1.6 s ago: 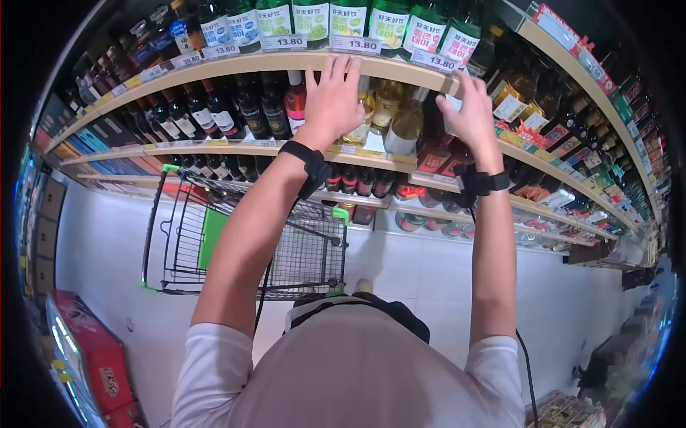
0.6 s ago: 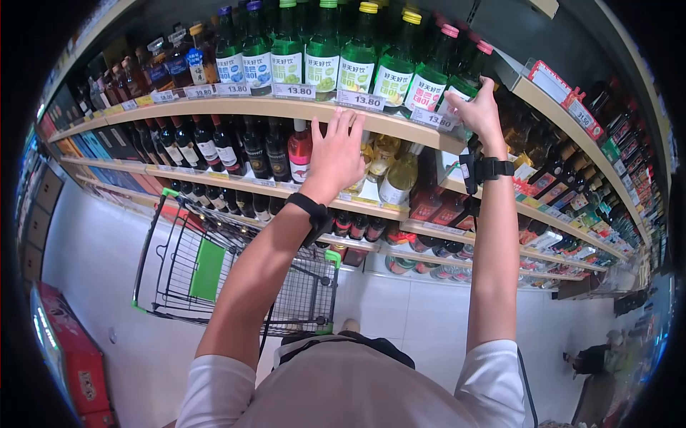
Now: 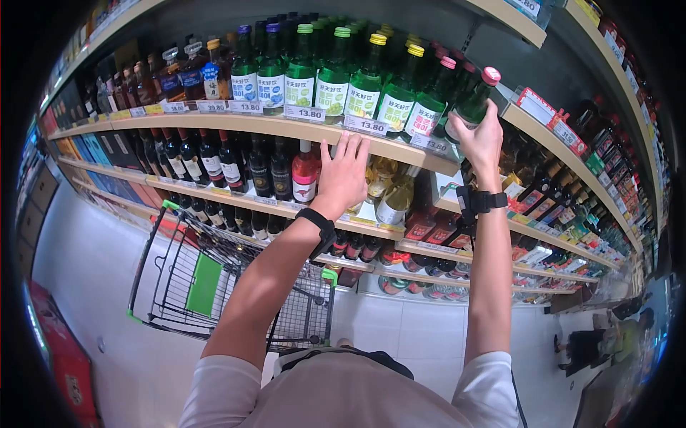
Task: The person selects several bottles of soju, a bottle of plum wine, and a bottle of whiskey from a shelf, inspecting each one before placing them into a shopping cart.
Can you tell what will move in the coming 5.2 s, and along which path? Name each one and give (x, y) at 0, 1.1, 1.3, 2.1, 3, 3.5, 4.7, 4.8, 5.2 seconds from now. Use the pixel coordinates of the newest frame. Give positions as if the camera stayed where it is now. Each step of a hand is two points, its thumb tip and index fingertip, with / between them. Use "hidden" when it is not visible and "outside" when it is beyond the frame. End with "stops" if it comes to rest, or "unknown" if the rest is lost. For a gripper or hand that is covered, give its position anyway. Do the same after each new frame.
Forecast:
green soju bottle with pink cap: (469, 109) (395, 214) (384, 207) (346, 231) (282, 263) (289, 302) (220, 295) (219, 294) (233, 286)
left hand: (360, 179)/(364, 140) (389, 254)/(380, 211) (377, 238)/(377, 210) (333, 255)/(321, 218) (259, 254)/(301, 271) (269, 300)/(305, 308) (172, 307)/(182, 311) (171, 308)/(181, 312) (165, 313)/(171, 317)
right hand: (454, 115)/(482, 98) (400, 218)/(408, 200) (414, 222)/(403, 206) (322, 258)/(345, 208) (265, 240)/(292, 214) (289, 261)/(286, 254) (225, 279)/(232, 284) (223, 280)/(231, 284) (233, 280)/(241, 275)

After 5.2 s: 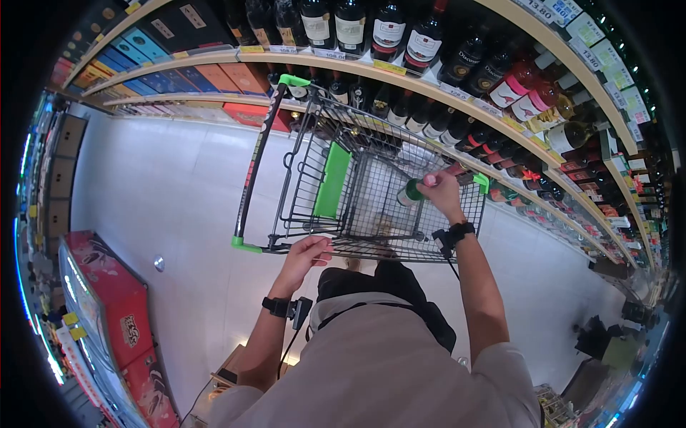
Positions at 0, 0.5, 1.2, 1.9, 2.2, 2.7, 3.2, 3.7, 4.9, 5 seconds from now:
green soju bottle with pink cap: (412, 192) (392, 165) (374, 152) (366, 151) (366, 154) (366, 154) (366, 154) (366, 154) hidden hidden
left hand: (323, 241)/(329, 242) (321, 241)/(324, 242) (329, 226)/(333, 227) (324, 233)/(328, 233) (326, 227)/(329, 225) (347, 222)/(350, 222) (375, 227)/(381, 224) (447, 234)/(448, 226) (508, 184)/(510, 179) (510, 177)/(512, 173)
right hand: (419, 186)/(427, 180) (394, 164)/(397, 159) (370, 150)/(370, 145) (369, 156)/(370, 148) (404, 190)/(404, 189) (451, 244)/(451, 243) (483, 267)/(484, 263) (540, 278)/(539, 273) (587, 240)/(588, 234) (588, 237)/(590, 230)

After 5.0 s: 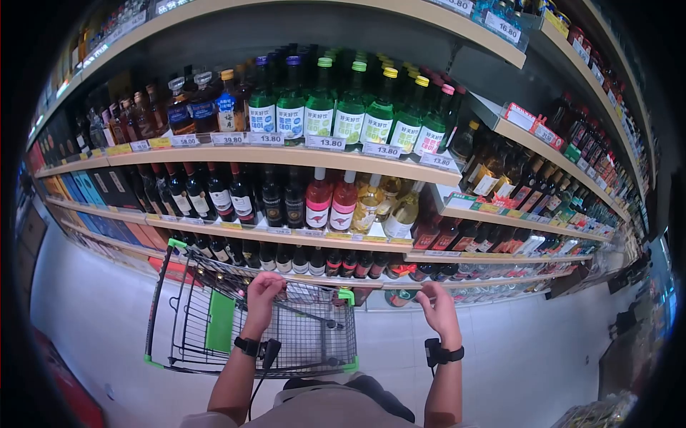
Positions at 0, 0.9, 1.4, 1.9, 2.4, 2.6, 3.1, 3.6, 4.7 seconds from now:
green soju bottle with pink cap: (433, 128) (433, 128) (432, 128) (433, 127) (438, 129) (443, 129) (459, 141) (415, 189) (333, 218)
left hand: (278, 283)/(280, 279) (372, 185)/(370, 160) (369, 185)/(369, 160) (369, 186)/(369, 159) (371, 185)/(369, 159) (370, 185)/(369, 159) (370, 187)/(369, 159) (395, 226)/(382, 193) (330, 272)/(321, 223)
right hand: (419, 295)/(424, 287) (474, 153)/(477, 139) (426, 135)/(444, 112) (426, 136)/(443, 116) (428, 137)/(447, 125) (432, 134)/(451, 122) (450, 146)/(458, 128) (415, 185)/(407, 174) (362, 190)/(338, 186)

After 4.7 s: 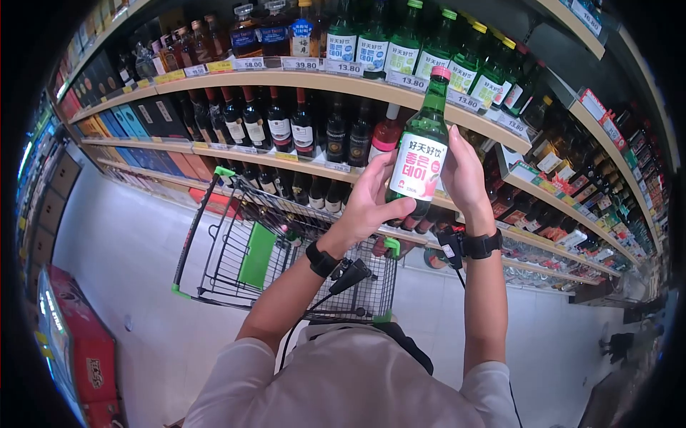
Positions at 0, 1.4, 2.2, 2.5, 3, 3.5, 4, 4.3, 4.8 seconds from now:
green soju bottle with pink cap: (421, 150) (424, 202) (378, 241) (337, 219) (293, 224) (296, 228) (307, 239) (297, 244) (295, 252)
left hand: (415, 203)/(406, 153) (387, 213)/(442, 236) (347, 229)/(384, 248) (295, 217)/(334, 246) (253, 218)/(279, 250) (228, 238)/(238, 243) (219, 248)/(225, 250) (214, 249)/(218, 252) (210, 261)/(213, 263)
right hand: (454, 128)/(427, 120) (466, 154)/(443, 146) (374, 278)/(374, 253) (320, 185)/(329, 169) (283, 166)/(286, 174) (289, 195)/(303, 204) (304, 220)/(315, 223) (291, 233)/(299, 228) (289, 244)/(292, 242)

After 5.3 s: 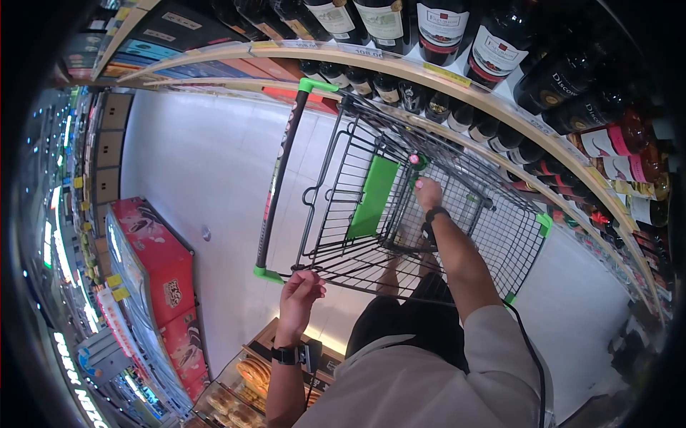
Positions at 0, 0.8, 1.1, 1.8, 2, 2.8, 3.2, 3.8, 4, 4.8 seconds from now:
left hand: (309, 277)/(313, 277) (306, 269)/(311, 271) (310, 264)/(314, 266) (331, 277)/(340, 265) (341, 279)/(350, 270) (512, 324)/(515, 316) (563, 338)/(572, 328) unknown
right hand: (417, 184)/(418, 183) (424, 210)/(425, 205) (451, 246)/(452, 243) (508, 305)/(509, 302) (520, 312)/(520, 309) (607, 314)/(606, 311) (659, 313)/(662, 304) unknown

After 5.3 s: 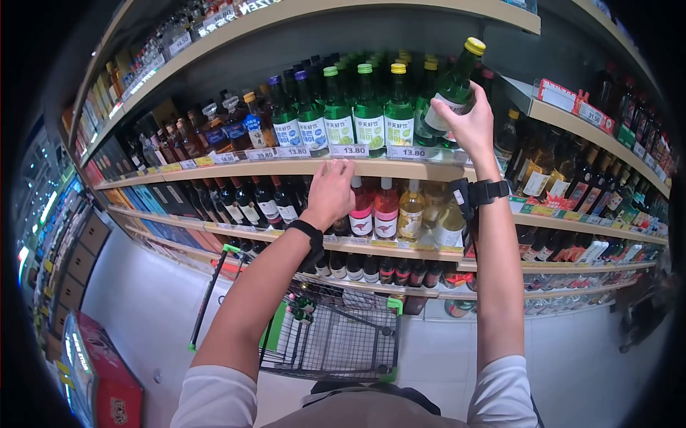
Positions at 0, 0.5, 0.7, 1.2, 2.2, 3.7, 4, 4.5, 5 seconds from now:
green soju bottle with yellow cap: (448, 98) (433, 183) (402, 222) (343, 252) (217, 255) (214, 281) (232, 292) (279, 319) (290, 321)
left hand: (347, 189)/(351, 161) (378, 214)/(375, 196) (389, 261)/(381, 217) (332, 290)/(329, 245) (215, 257)/(234, 265) (219, 280)/(235, 297) (226, 302)/(240, 309) (227, 319)/(231, 321) (222, 325)/(225, 325)
right hand: (435, 102)/(460, 84) (428, 182)/(430, 165) (394, 225)/(400, 204) (366, 226)/(348, 219) (210, 232)/(220, 227) (203, 248)/(211, 245) (233, 280)/(245, 277) (282, 314)/(291, 309) (291, 323)/(296, 318)

